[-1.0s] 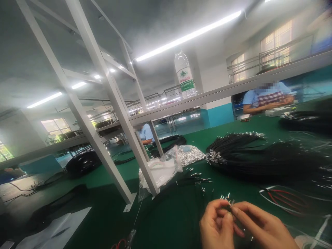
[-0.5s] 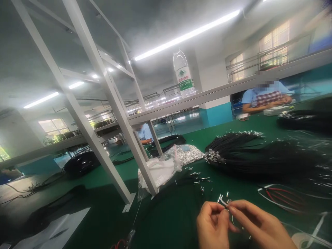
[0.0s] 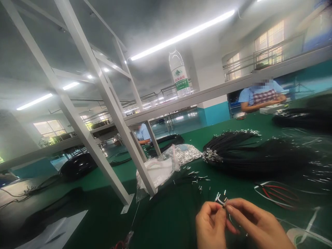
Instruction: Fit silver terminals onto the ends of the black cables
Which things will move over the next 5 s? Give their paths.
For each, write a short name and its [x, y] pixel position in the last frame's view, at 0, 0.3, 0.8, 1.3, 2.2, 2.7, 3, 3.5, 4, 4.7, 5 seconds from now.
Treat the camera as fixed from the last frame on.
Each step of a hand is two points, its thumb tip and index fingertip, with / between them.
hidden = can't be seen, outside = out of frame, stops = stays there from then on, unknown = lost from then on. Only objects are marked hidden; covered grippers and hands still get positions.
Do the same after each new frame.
short white tape strip: [221, 202] [221, 203] [222, 202] [222, 204] [240, 180] [280, 158] [286, 156] [289, 157] [291, 156] [298, 154] [288, 157]
single black cable: [224, 207] [224, 207] [224, 208] [225, 210] [195, 200] [188, 201] [205, 203] stops
small bunch of black cables with silver tips: [219, 199] [219, 199] [220, 199] [220, 199] [213, 213] [213, 213] [213, 213] [214, 209] [215, 207] [216, 210] [215, 208]
long white backing strip: hidden hidden hidden hidden [228, 248] [228, 248] [228, 248] [228, 248] [253, 240] hidden hidden
left hand: [224, 206]/[226, 215] [222, 206]/[228, 216] [222, 206]/[228, 221] [222, 205]/[227, 220] [199, 191]/[200, 198] [196, 196]/[190, 195] [205, 208]/[205, 206] outside [223, 232]/[232, 233] outside [228, 240]/[231, 239]
right hand: [226, 208]/[223, 212] [225, 206]/[223, 213] [227, 206]/[224, 211] [225, 207]/[224, 214] [246, 188]/[243, 188] [285, 168]/[280, 170] [284, 161]/[281, 164] [295, 172]/[290, 169] [296, 171]/[291, 169] [303, 172]/[300, 167] [295, 175]/[291, 169]

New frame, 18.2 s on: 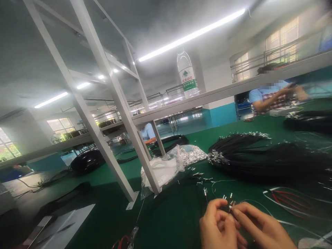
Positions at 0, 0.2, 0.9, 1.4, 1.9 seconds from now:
left hand: [236, 213]/[229, 207] [237, 211]/[226, 210] [231, 204]/[229, 217] [229, 204]/[231, 219] [229, 202]/[233, 220]

